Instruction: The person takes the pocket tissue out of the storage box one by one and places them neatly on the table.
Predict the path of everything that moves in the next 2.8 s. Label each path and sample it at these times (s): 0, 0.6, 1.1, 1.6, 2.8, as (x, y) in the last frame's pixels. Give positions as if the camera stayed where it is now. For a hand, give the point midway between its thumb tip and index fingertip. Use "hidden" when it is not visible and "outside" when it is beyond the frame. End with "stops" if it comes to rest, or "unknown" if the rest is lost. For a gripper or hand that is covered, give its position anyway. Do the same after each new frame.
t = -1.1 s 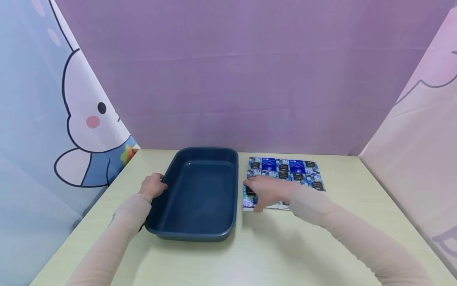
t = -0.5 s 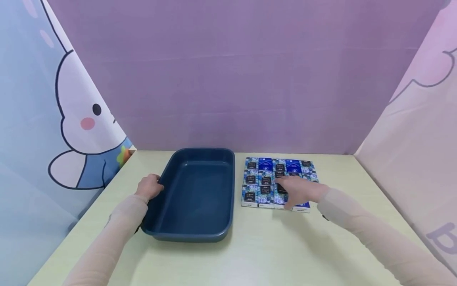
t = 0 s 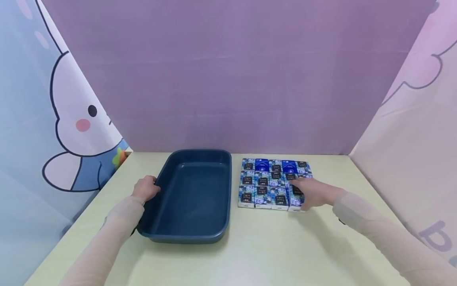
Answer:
blue patterned pocket tissue pack with black label: (296, 195) (310, 197) (318, 204) (316, 208) (313, 201)
right hand: (294, 196) (307, 198) (315, 205) (314, 212) (310, 205)

